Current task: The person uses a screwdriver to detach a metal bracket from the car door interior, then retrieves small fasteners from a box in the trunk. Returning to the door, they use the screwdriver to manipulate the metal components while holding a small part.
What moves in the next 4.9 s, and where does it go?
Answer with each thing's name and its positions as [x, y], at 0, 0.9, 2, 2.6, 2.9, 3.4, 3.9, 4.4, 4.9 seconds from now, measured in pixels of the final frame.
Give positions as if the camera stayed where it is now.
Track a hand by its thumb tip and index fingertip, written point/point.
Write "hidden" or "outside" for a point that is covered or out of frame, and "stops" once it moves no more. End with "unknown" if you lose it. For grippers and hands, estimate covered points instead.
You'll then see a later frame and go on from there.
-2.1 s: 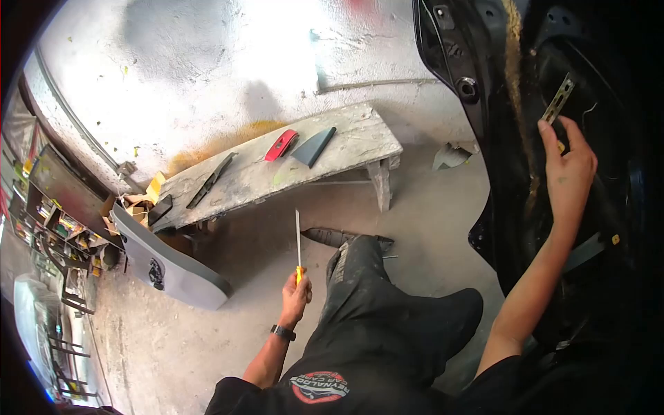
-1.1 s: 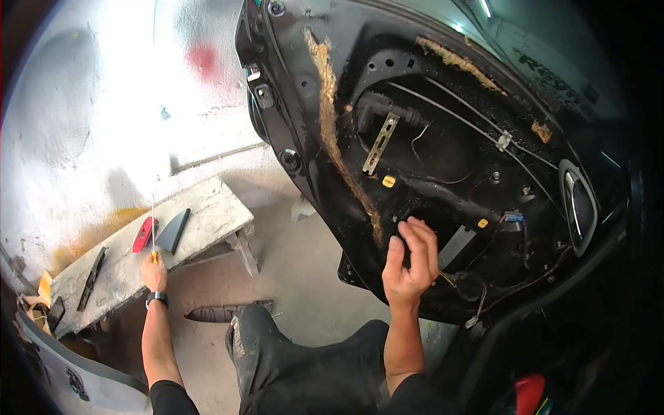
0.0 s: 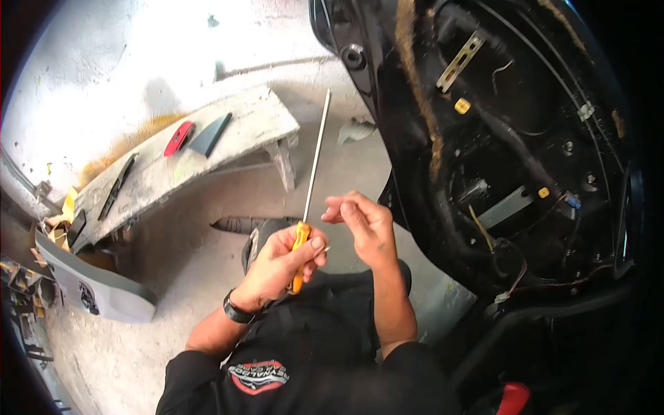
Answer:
long screwdriver with orange handle: [310, 195] [350, 191] [339, 228] [362, 207] [366, 225] [390, 310] [380, 286] [381, 282] [385, 278]
small screw: [327, 249] hidden hidden hidden hidden hidden [412, 147] [415, 141] [421, 135]
left hand: [320, 239]/[324, 246] [345, 306]/[353, 283] [296, 160]/[304, 161] [331, 160]/[336, 167] [321, 147]/[327, 155] [387, 129]/[402, 133] [412, 127]/[430, 133] [409, 124]/[426, 129] [414, 124]/[431, 128]
right hand: [345, 203]/[329, 205] [351, 217]/[343, 231] [355, 272]/[347, 256] [381, 256]/[387, 241] [376, 305]/[395, 291] [333, 399]/[374, 394] [309, 375]/[354, 389] [314, 367]/[358, 381] [333, 379]/[347, 366]

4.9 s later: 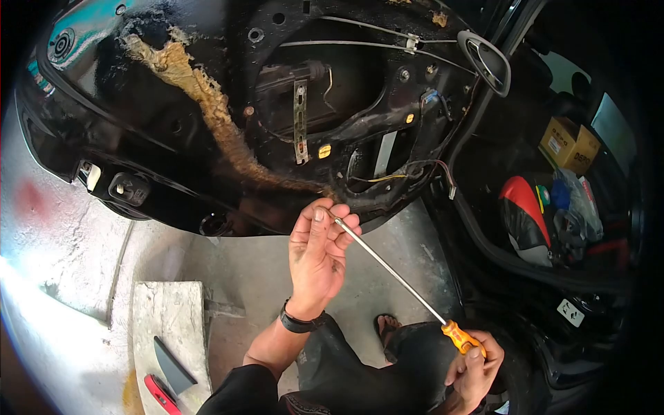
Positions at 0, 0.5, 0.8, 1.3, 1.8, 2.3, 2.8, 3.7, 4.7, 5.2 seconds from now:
long screwdriver with orange handle: [413, 293] [406, 259] [412, 255] [423, 254] [416, 262] [415, 248] [393, 218] [406, 234] [397, 266] [402, 262]
slotted metal bracket: [301, 121] [301, 121] [301, 121] [301, 121] [301, 121] [301, 121] [301, 121] [301, 98] hidden hidden
small screw: [330, 214] [307, 154] [305, 153] [303, 149] [299, 148] [297, 145] [289, 128] hidden hidden hidden
left hand: [317, 214]/[327, 199] [306, 171]/[319, 149] [303, 166]/[317, 147] [320, 181]/[345, 162] [314, 178]/[333, 161] [311, 169]/[328, 153] [295, 159]/[311, 142] [287, 145]/[297, 125] [259, 111]/[276, 95] [248, 101]/[264, 94]
right hand: [477, 347]/[464, 335] [458, 344]/[472, 314] [466, 341]/[482, 310] [473, 342]/[493, 302] [468, 343]/[500, 315] [466, 336]/[502, 304] [457, 312]/[476, 269] [456, 301]/[474, 276] [427, 296]/[406, 291] [430, 290]/[410, 287]

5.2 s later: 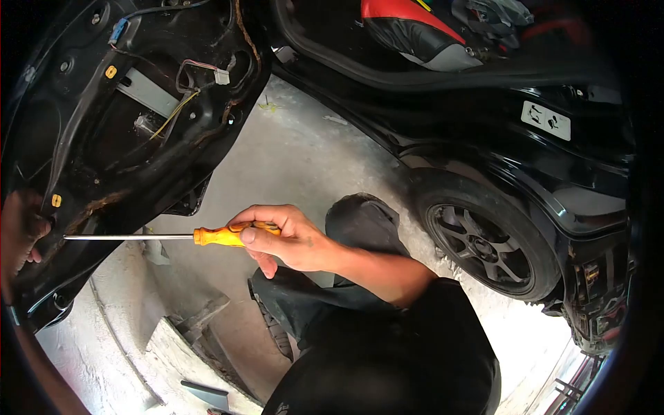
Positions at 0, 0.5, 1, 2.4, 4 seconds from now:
long screwdriver with orange handle: [174, 237] [179, 227] [182, 226] [183, 216] [185, 206]
left hand: [37, 213]/[40, 192] [33, 246]/[35, 221] [35, 243]/[29, 216] [38, 244]/[30, 213] [43, 232]/[35, 233]
right hand: [241, 234]/[229, 239] [249, 226]/[235, 228] [251, 228]/[238, 229] [257, 219]/[240, 221] [265, 218]/[255, 212]

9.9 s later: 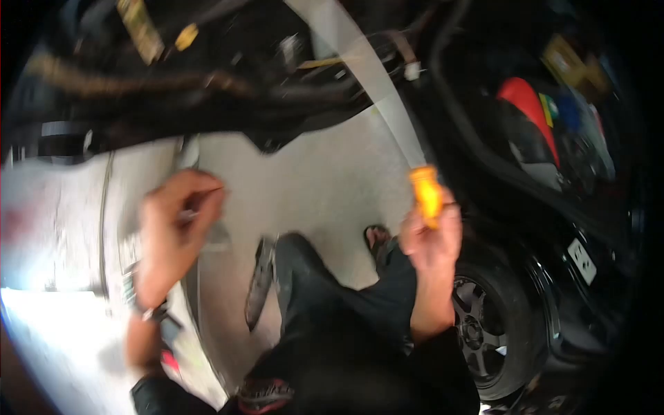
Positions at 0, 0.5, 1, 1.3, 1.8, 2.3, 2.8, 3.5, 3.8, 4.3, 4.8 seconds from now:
long screwdriver with orange handle: [399, 122] [438, 173] [505, 160] [542, 68] [523, 60] [528, 58] [546, 77] [552, 81] [548, 78] hidden hidden
left hand: [216, 197]/[217, 191] [266, 309]/[270, 310] [269, 292]/[275, 297] [287, 272]/[285, 276] [356, 230]/[336, 226] [458, 140]/[457, 124] [468, 89]/[469, 87] [472, 154]/[470, 153] [483, 156]/[483, 155] [492, 147]/[497, 141] [487, 119]/[487, 106]
right hand: [450, 210]/[420, 188] [428, 212]/[406, 209] [487, 162]/[473, 167] [521, 64]/[518, 67] [529, 79]/[528, 81] [530, 74]/[531, 79] [541, 73]/[544, 77] [543, 80]/[545, 83] [542, 75]/[542, 78] [534, 74]/[535, 79] [537, 78]/[537, 85]

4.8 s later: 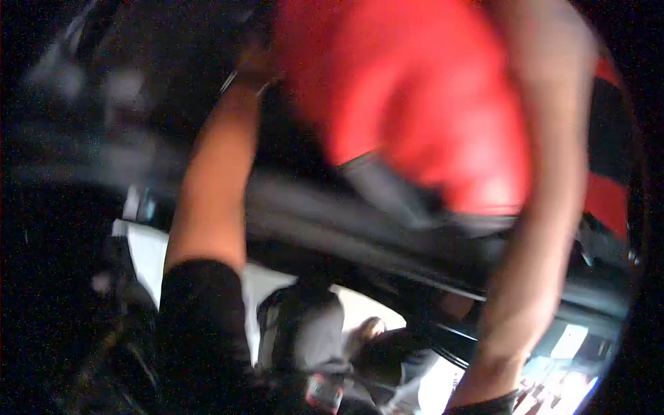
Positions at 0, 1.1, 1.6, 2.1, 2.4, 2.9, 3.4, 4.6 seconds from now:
long screwdriver with orange handle: hidden outside outside outside outside [476, 413] [459, 397] [440, 411]
gray seat belt strap: [556, 67] [556, 67] [570, 91] [574, 48] [576, 84] [557, 76] stops
metal socket extension bar: [538, 152] [538, 152] [538, 152] [538, 152] [538, 152] [538, 152] [538, 152] [553, 134]

